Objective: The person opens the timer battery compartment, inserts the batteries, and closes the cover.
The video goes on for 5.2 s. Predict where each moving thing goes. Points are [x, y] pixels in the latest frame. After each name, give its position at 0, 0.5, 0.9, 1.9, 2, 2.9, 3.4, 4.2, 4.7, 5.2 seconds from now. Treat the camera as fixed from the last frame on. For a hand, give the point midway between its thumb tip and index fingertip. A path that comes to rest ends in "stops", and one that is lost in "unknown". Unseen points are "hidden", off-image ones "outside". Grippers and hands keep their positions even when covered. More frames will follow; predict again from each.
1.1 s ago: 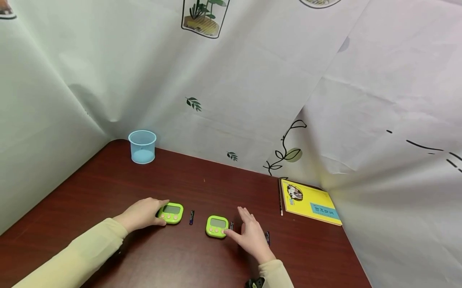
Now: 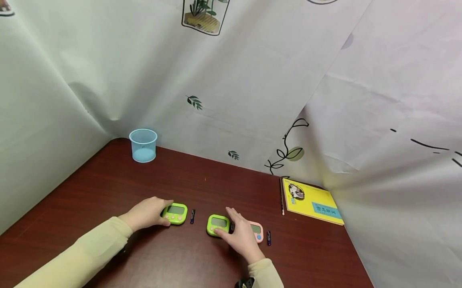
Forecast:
right hand: [216, 221] [208, 221] [202, 220] [188, 218] [187, 218] [180, 218] [176, 220] [175, 223] [177, 222] [183, 208]

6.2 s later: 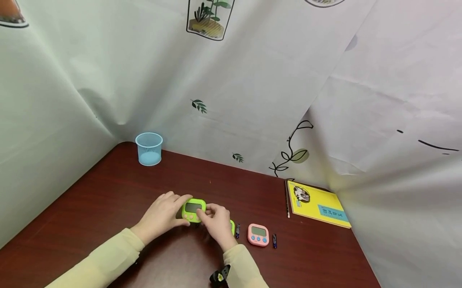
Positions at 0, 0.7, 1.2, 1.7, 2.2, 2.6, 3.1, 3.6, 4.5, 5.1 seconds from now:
left hand: [185, 213] [185, 203] [184, 206] [188, 205] [190, 206] [191, 205] [191, 202] [192, 205] [193, 209] [190, 206]
right hand: [193, 212] [194, 213] [193, 216] [191, 218] [186, 222] [184, 223] [183, 220] [196, 204] [195, 216] [195, 214]

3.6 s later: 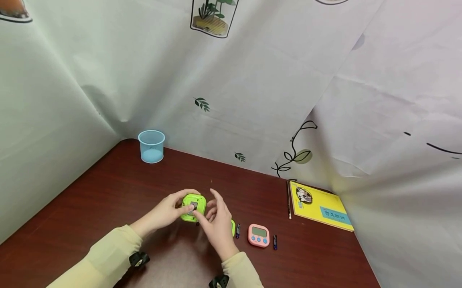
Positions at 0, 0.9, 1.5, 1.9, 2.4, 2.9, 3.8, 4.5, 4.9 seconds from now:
green digital timer: [193, 208] [193, 213] [192, 210] [189, 209] [186, 207] [185, 211] [186, 213] [183, 210] [181, 211]
green battery cover: hidden [202, 215] [200, 215] [199, 219] [195, 230] [192, 251] stops
left hand: [192, 203] [194, 208] [191, 205] [188, 204] [184, 202] [185, 207] [185, 209] [181, 205] [180, 206]
right hand: [196, 203] [195, 215] [195, 213] [194, 216] [190, 229] [188, 251] [186, 251] [192, 221] [192, 219]

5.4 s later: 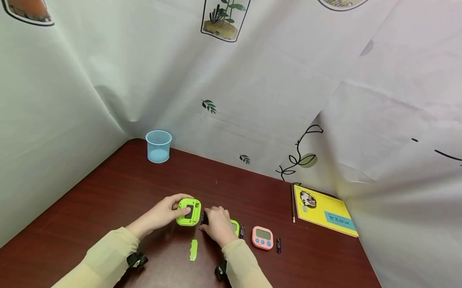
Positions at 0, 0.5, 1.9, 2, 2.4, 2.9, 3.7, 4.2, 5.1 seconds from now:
green digital timer: [188, 212] [189, 212] [191, 215] [191, 215] [192, 215] [192, 215] [194, 220] stops
left hand: [188, 207] [188, 206] [190, 209] [190, 209] [191, 209] [193, 209] [194, 214] stops

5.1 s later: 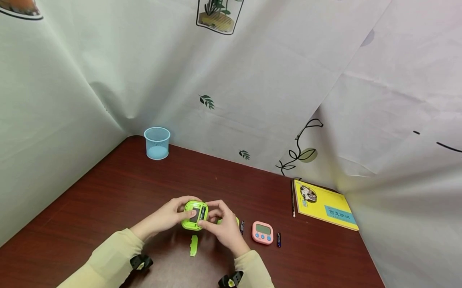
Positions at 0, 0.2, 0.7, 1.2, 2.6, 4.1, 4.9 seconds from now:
green battery cover: [193, 246] [193, 246] [193, 246] [194, 246] [198, 245] [206, 229] [205, 221]
right hand: [198, 216] [197, 215] [196, 217] [189, 243] [191, 246] [202, 225] [203, 218]

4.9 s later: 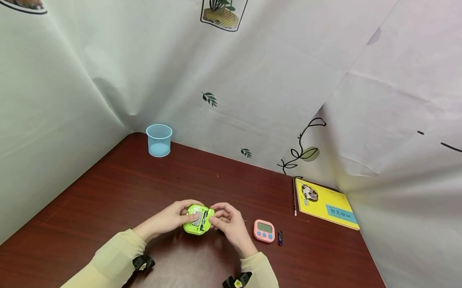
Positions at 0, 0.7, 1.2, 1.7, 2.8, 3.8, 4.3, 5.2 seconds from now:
right hand: [206, 216] [206, 216] [204, 222] [203, 227] [207, 225] [206, 222] [206, 223] [199, 229]

